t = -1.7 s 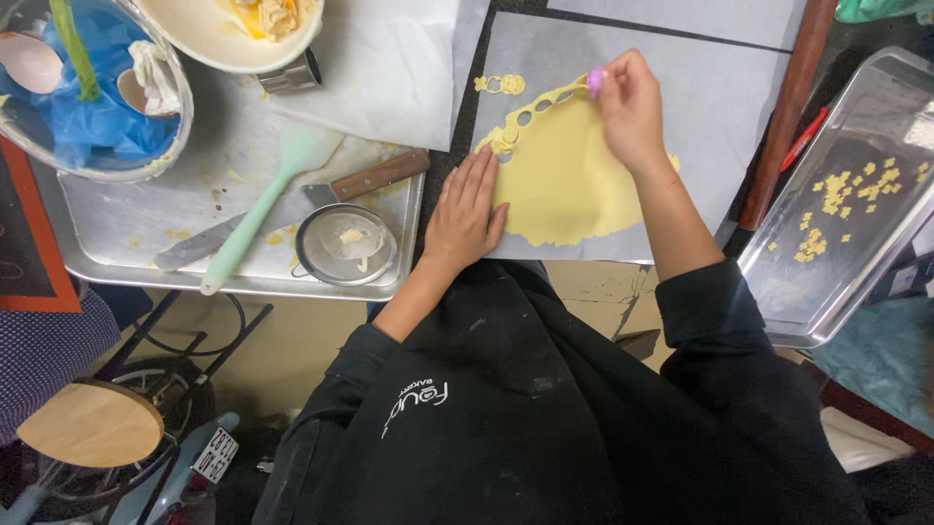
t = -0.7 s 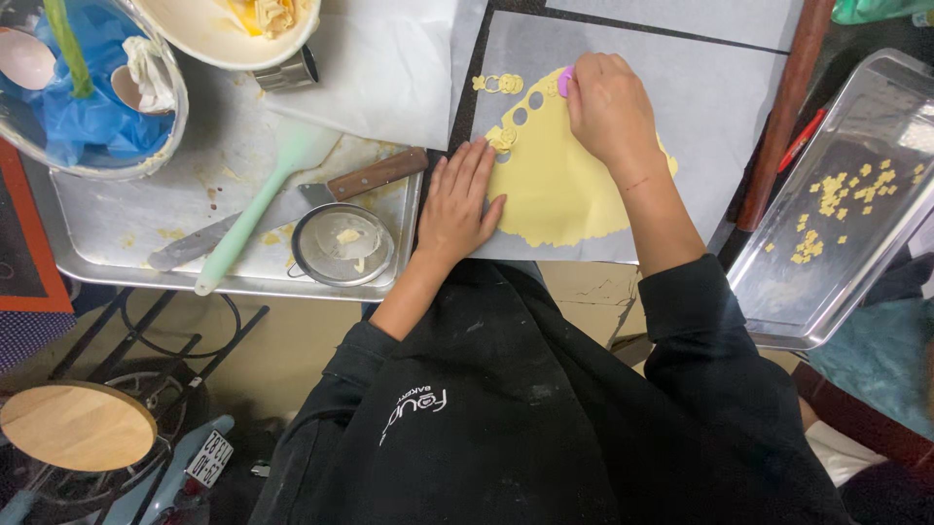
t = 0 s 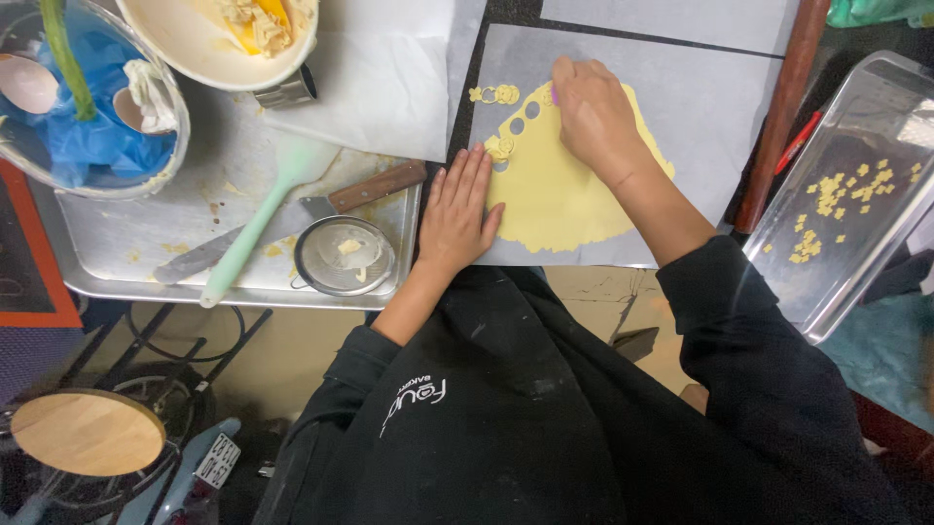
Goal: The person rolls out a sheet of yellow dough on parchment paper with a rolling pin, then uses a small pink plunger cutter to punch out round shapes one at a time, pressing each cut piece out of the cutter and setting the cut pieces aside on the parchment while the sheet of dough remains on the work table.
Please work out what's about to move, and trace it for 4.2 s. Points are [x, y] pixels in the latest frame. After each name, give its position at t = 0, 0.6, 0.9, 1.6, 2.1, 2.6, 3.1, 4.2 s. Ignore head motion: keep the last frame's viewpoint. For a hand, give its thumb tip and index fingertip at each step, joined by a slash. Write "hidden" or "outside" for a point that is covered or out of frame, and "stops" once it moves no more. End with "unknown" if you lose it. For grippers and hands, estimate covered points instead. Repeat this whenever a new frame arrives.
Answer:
pink plunger cutter: [555, 92] [577, 96] [615, 95] [581, 162] [589, 154] [594, 111] [579, 93] [578, 95]
round yellow dough cutout: hidden hidden [598, 90] [567, 159] [551, 151] [543, 65] stops
left hand: [499, 206]/[484, 155] [499, 206]/[484, 152] [500, 208]/[486, 155] [551, 184]/[553, 153] [557, 157]/[554, 148] [528, 169]/[528, 142] [508, 205]/[492, 156] [508, 205]/[490, 151]
right hand: [569, 96]/[564, 86] [581, 85]/[591, 87] [613, 83]/[615, 91] [587, 157]/[583, 159] [597, 149]/[597, 156] [595, 107]/[601, 109] [579, 88]/[587, 94] [590, 97]/[586, 99]

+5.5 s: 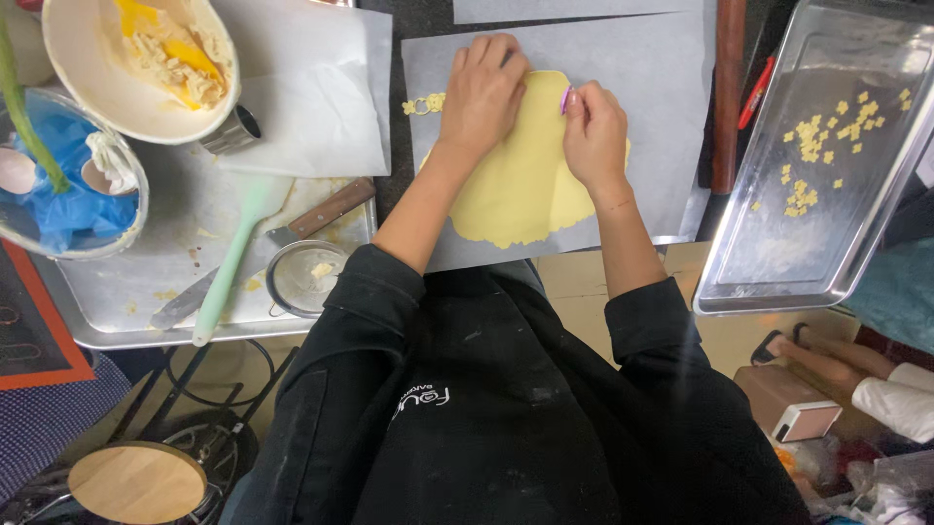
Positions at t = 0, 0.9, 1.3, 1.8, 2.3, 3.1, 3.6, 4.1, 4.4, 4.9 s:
pink plunger cutter: [568, 99] [552, 98] [553, 98] [528, 82] [517, 78] [515, 82] [589, 91] [543, 155] [560, 134] [558, 111]
round yellow dough cutout: hidden hidden hidden hidden hidden hidden [583, 91] [538, 155] [553, 135] [497, 104]
left hand: [538, 71]/[542, 51] [527, 73]/[550, 60] [539, 72]/[539, 72] [450, 24]/outside [471, 197]/[469, 165] [475, 215]/[455, 164] [476, 214]/[458, 169] [527, 164]/[529, 144] [545, 143]/[543, 138] [456, 85]/[452, 73]
right hand: [568, 78]/[570, 98] [548, 71]/[547, 91] [548, 73]/[546, 92] [520, 69]/[534, 74] [516, 70]/[527, 74] [521, 71]/[520, 75] [584, 75]/[581, 87] [544, 149]/[542, 158] [563, 124]/[561, 142] [560, 99]/[565, 121]

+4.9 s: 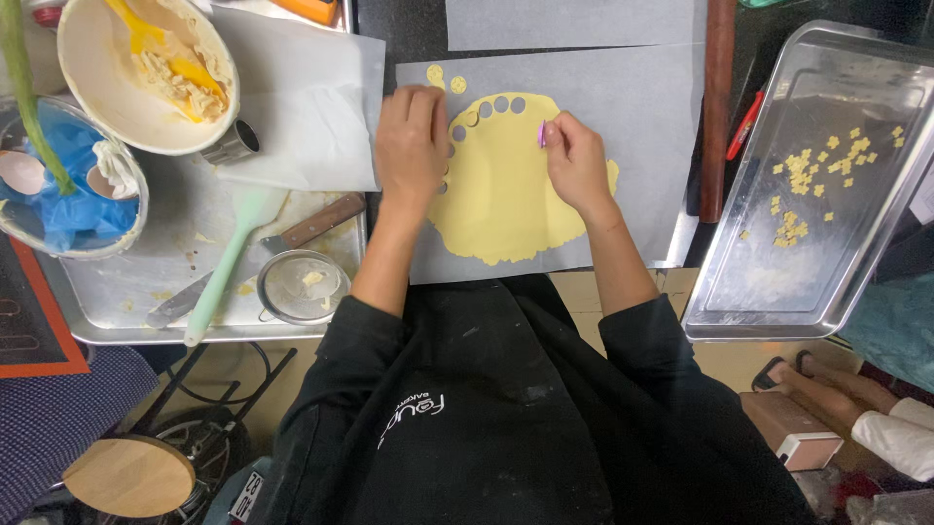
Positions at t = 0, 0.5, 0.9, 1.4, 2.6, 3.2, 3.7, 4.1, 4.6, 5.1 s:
pink plunger cutter: [544, 134] [527, 103] [530, 105] [526, 105] [571, 111] [555, 126] [540, 113] [543, 117] [536, 119] [566, 124]
round yellow dough cutout: [484, 126] [434, 96] stops
left hand: [443, 107]/[439, 96] [451, 208]/[447, 181] [449, 212]/[437, 175] [448, 212]/[436, 172] [448, 218]/[436, 176] [463, 211]/[451, 170] [459, 216]/[442, 175] stops
right hand: [547, 123]/[551, 144] [527, 98]/[537, 104] [530, 101]/[540, 105] [530, 102]/[539, 105] [580, 93]/[573, 119] [557, 117]/[566, 128] [542, 108]/[553, 115] [544, 110]/[553, 117] [547, 120]/[545, 119] [573, 113]/[572, 129]

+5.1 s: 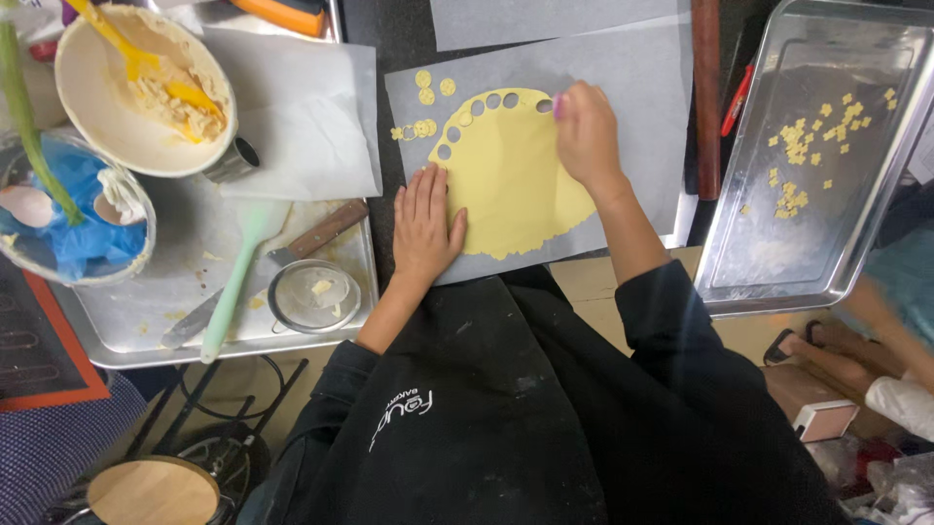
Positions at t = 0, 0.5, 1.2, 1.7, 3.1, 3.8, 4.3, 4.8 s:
pink plunger cutter: [559, 106] [567, 129] [471, 135] [462, 130] [463, 125] [484, 125] [499, 125] [486, 168]
right hand: [565, 95]/[565, 110] [572, 120]/[567, 137] [470, 132]/[484, 133] [462, 128]/[474, 127] [470, 128]/[475, 127] [470, 127]/[471, 127] [501, 113]/[504, 130] [483, 161]/[489, 179]

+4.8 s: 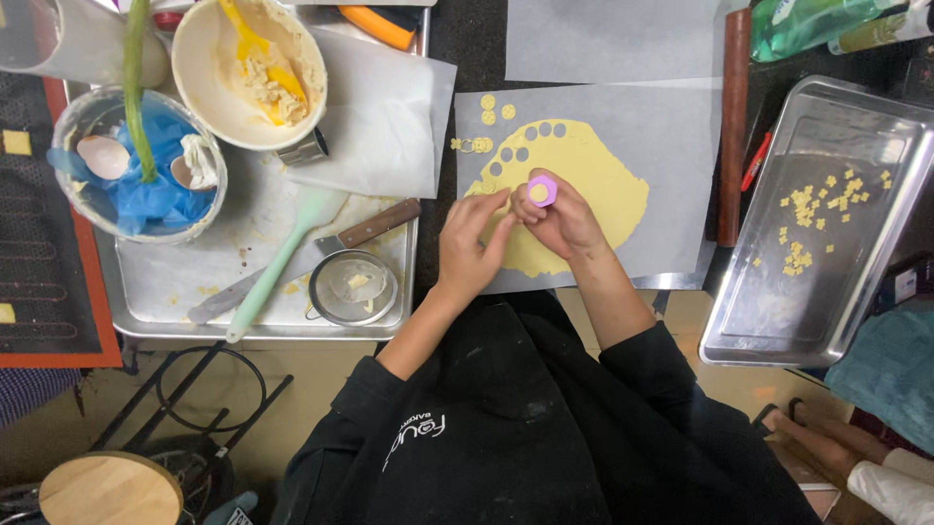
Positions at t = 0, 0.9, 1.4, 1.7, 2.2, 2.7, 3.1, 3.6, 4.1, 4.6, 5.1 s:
pink plunger cutter: [543, 190] [548, 198] [627, 172] [633, 157] [535, 180] [512, 169] [509, 166] [507, 165] [508, 164] [506, 163] [514, 165]
round yellow dough cutout: [539, 193] [515, 196] [470, 107] stops
left hand: [508, 220]/[503, 194] [517, 199]/[516, 196] [476, 156]/[481, 146] [479, 229]/[479, 212] [491, 248]/[469, 201] stops
right hand: [541, 183]/[544, 200] [553, 190]/[549, 206] [638, 166]/[624, 178] [643, 147]/[632, 164] [533, 185]/[540, 180] [515, 170]/[518, 169] [513, 168]/[515, 166] [510, 168]/[514, 167] [510, 168]/[515, 167] [509, 170]/[515, 163] [510, 173]/[509, 170]

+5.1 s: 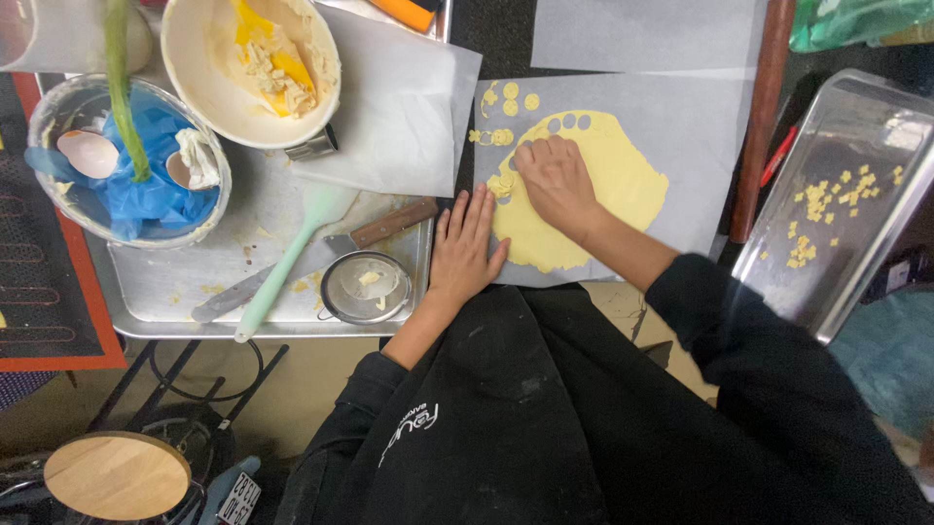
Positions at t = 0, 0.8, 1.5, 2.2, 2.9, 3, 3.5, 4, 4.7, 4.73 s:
pink plunger cutter: [534, 160] [547, 164] [577, 207] [574, 201] [567, 193] [569, 191] [578, 179] [600, 170] [527, 179] [526, 179]
round yellow dough cutout: hidden hidden [577, 212] [573, 204] [568, 199] [568, 197] [530, 161] hidden hidden hidden
left hand: [504, 242]/[487, 193] [507, 243]/[486, 193] [578, 228]/[574, 210] [569, 209]/[566, 198] [563, 203]/[560, 196] [563, 204]/[559, 199] [528, 162]/[524, 157] [499, 231]/[503, 219] [498, 251]/[485, 206] [498, 251]/[485, 206]
right hand: [528, 167]/[527, 164] [556, 162]/[556, 167] [576, 204]/[570, 209] [577, 193]/[570, 204] [570, 185]/[562, 197] [571, 182]/[563, 196] [581, 169]/[574, 188] [601, 168]/[608, 175] [531, 181]/[535, 180] [530, 181]/[535, 180]

